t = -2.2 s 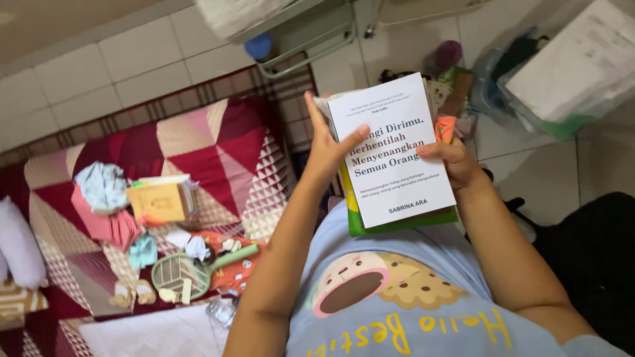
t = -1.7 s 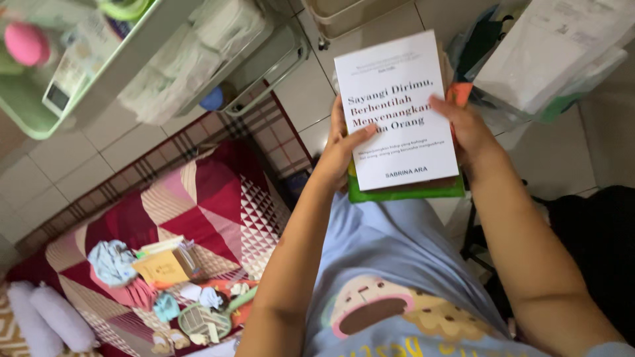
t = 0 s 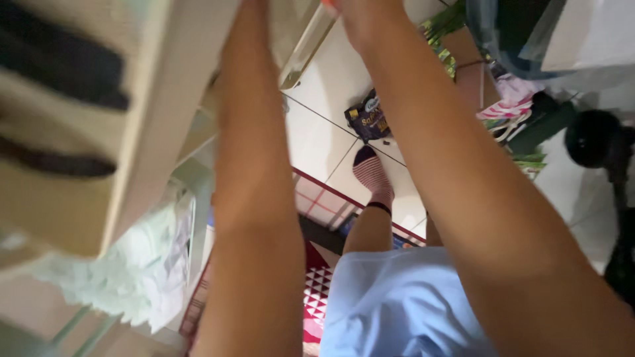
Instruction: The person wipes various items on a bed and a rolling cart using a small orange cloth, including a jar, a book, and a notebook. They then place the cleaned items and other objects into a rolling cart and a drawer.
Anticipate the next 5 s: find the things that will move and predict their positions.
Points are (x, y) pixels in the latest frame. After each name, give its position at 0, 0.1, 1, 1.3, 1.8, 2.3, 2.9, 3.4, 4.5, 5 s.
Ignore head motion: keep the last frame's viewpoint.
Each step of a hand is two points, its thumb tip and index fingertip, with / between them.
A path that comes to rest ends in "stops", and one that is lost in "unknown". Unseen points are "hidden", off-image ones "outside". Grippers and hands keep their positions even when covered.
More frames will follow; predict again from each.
small orange cloth: hidden (350, 47) outside outside outside outside outside outside outside hidden
stack of books with yellow Alkitab on top: outside outside outside outside outside (282, 356) outside outside outside (470, 328)

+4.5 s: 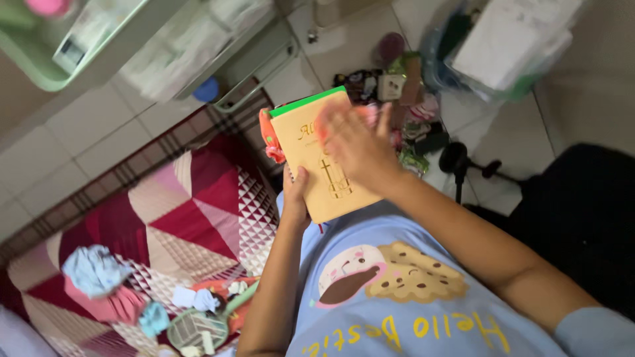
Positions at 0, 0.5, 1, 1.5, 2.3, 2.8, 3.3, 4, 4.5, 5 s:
small orange cloth: (342, 121) hidden hidden hidden (374, 150) (342, 248) (301, 325) (217, 312) hidden hidden
stack of books with yellow Alkitab on top: (322, 157) (396, 134) (414, 149) (412, 145) (400, 144) stops
brown strap watch: (219, 305) (219, 305) (219, 305) (219, 305) (219, 305) (219, 305) (219, 305) (219, 305) (221, 328) (244, 323)
pale blue baby mitten: (205, 300) (205, 300) (205, 300) (205, 300) (205, 300) (205, 300) (207, 301) (208, 302) (194, 277) (194, 277)
left hand: (302, 168)/(302, 153) (389, 126)/(373, 116) (401, 153)/(397, 135) (401, 150)/(388, 130) (364, 160)/(356, 154) (327, 229)/(328, 218) (298, 322)/(295, 321) (223, 322)/(218, 322) (223, 334)/(221, 339) (242, 323)/(233, 323)
right hand: (334, 151)/(332, 125) (418, 136)/(413, 131) (431, 149)/(422, 142) (419, 151)/(418, 148) (385, 153)/(381, 150) (333, 251)/(326, 245) (291, 329)/(288, 323) (215, 307)/(200, 317) unknown

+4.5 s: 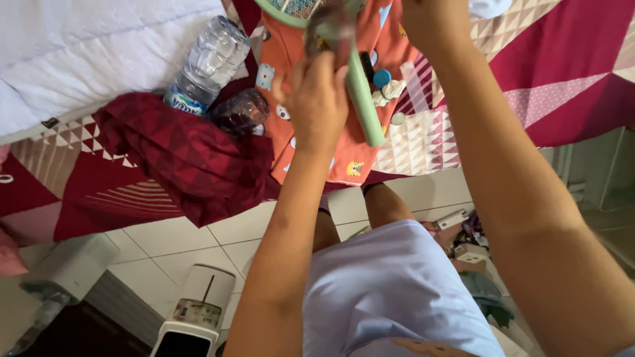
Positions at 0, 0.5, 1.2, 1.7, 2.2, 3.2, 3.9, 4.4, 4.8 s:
small orange cloth: hidden hidden hidden hidden hidden (408, 300) outside outside outside
green mosquito racket: (332, 20) (332, 20) (319, 28) (297, 39) (286, 62) (287, 14) stops
brown strap watch: (327, 35) (308, 82) (292, 95) (281, 98) (268, 91) (328, 237) outside outside outside
white bundle tied with a dark band: (389, 92) (389, 92) (389, 92) (389, 92) (389, 92) (381, 230) outside outside outside
small white tube: hidden hidden (388, 62) (355, 45) (424, 45) (432, 253) outside outside outside
left hand: (341, 71)/(331, 59) (338, 108)/(344, 88) (342, 115)/(320, 101) (327, 124)/(310, 114) (312, 114)/(297, 103) (361, 298)/(348, 260) outside outside outside

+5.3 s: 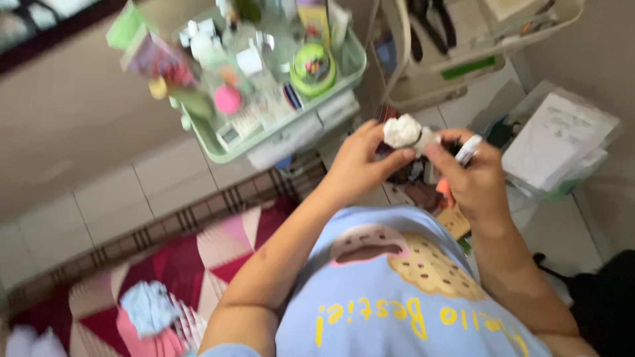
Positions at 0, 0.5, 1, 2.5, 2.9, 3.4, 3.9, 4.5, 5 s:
small orange cloth: (446, 190) (430, 140) (517, 52) hidden hidden (456, 16) (381, 88) (311, 276) (254, 335)
brown strap watch: (387, 115) (369, 90) (420, 2) outside outside outside hidden hidden hidden
white bundle tied with a dark band: (409, 134) (407, 82) (507, 7) outside outside outside hidden hidden hidden
small white tube: (468, 151) (447, 101) (531, 15) hidden (505, 18) (505, 18) hidden hidden hidden
left hand: (412, 157)/(409, 137) (386, 103)/(385, 87) (425, 22)/outside (470, 5)/outside (471, 13)/outside (450, 23)/(438, 24) (378, 97)/(363, 98) (313, 281)/(310, 278) (262, 342)/(262, 333)
right hand: (433, 150)/(431, 145) (421, 94)/(418, 100) (510, 15)/(512, 29) (511, 25)/(503, 7) outside (456, 17)/(446, 14) (379, 89)/(361, 79) (308, 279)/(301, 274) (236, 341)/(241, 335)

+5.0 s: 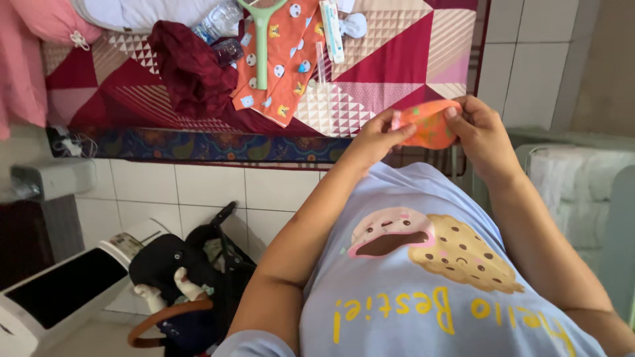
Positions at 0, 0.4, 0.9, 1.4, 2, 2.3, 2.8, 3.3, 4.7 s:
small orange cloth: (428, 124) (388, 90) (324, 76) (300, 98) (344, 133) (386, 178) (363, 193) (305, 136) (319, 110)
blue bottle cap: (305, 66) (305, 66) (305, 66) (305, 66) (305, 66) (305, 66) (305, 66) (305, 66) (308, 96)
left hand: (411, 126)/(411, 122) (368, 105)/(369, 104) (311, 95)/(313, 106) (284, 108)/(281, 116) (326, 134)/(324, 133) (367, 169)/(366, 166) (371, 188)/(355, 188) (297, 118)/(298, 114) (307, 91)/(311, 94)
right hand: (448, 109)/(442, 112) (403, 65)/(399, 71) (331, 47)/(332, 52) (310, 73)/(311, 77) (353, 119)/(361, 122) (408, 166)/(411, 162) (367, 193)/(370, 186) (302, 127)/(308, 130) (317, 107)/(320, 103)

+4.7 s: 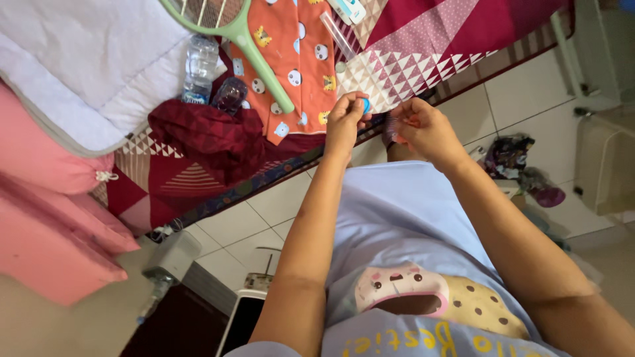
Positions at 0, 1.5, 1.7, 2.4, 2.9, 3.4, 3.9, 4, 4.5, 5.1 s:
small orange cloth: (399, 127) (506, 269) (544, 300) (621, 328) (610, 301) (532, 248) (443, 219) (436, 214) (438, 215) (429, 210)
stack of books with yellow Alkitab on top: (455, 206) (455, 206) (455, 206) (455, 206) (455, 206) (455, 206) (447, 203) (443, 201) stops
blue bottle cap: (364, 105) (318, 91) (318, 91) hidden hidden hidden hidden hidden hidden hidden
left hand: (360, 100)/(366, 100) (503, 260)/(493, 252) (562, 281)/(545, 273) (632, 329)/(626, 321) (626, 303)/(616, 297) (539, 250)/(531, 244) (455, 197)/(460, 183) (450, 194)/(457, 181) (448, 196)/(439, 186) (459, 202)/(451, 199)
right hand: (395, 126)/(394, 116) (506, 279)/(530, 262) (566, 308)/(571, 300) (621, 336)/(614, 324) (612, 302)/(601, 296) (530, 253)/(523, 252) (444, 221)/(438, 221) (438, 216)/(431, 216) (448, 205)/(440, 206) (437, 202)/(432, 197)

